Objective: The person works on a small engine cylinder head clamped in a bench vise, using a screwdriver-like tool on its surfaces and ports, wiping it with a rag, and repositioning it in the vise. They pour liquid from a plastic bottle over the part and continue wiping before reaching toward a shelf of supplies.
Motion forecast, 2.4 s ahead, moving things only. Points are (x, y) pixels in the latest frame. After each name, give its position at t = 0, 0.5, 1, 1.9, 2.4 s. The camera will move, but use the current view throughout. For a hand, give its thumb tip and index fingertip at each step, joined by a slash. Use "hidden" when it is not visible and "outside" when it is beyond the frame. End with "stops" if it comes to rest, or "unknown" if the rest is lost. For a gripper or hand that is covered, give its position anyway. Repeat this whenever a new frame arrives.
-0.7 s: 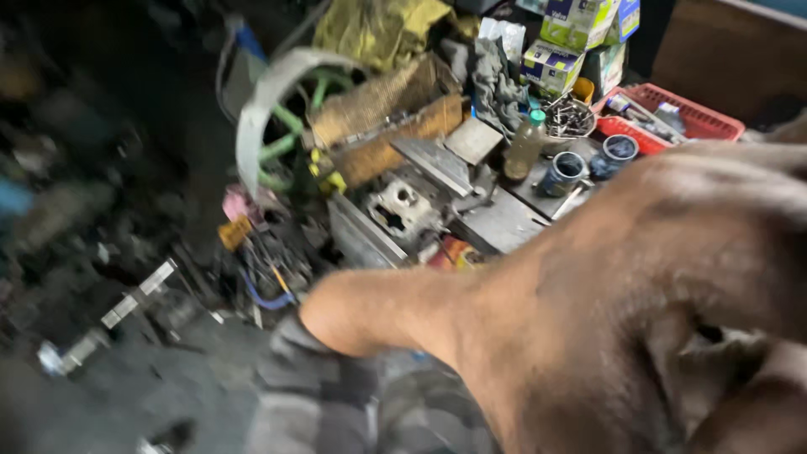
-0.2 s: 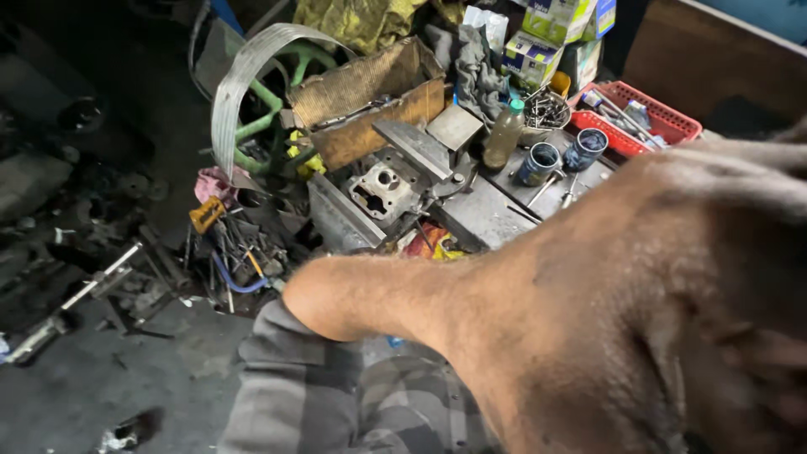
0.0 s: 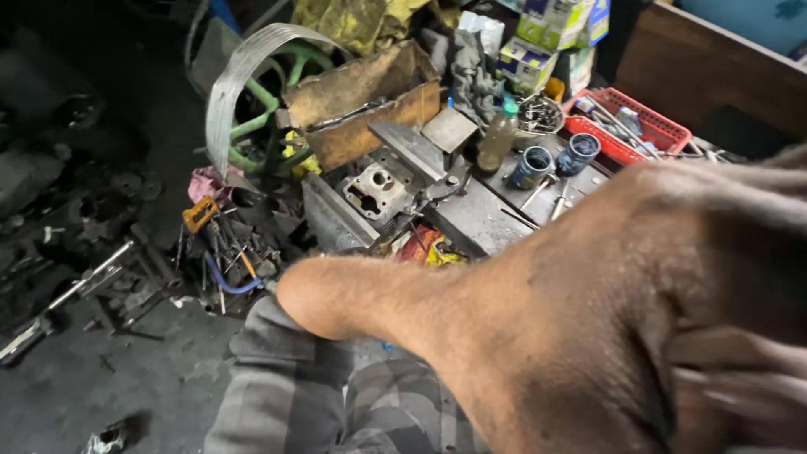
left hand: (759, 406)/outside (506, 420)/(568, 400) (419, 349)/(429, 358) unknown
right hand: (585, 246)/(576, 194) (485, 359)/(477, 311) (449, 412)/(453, 386) outside/(685, 439) outside/(755, 433)

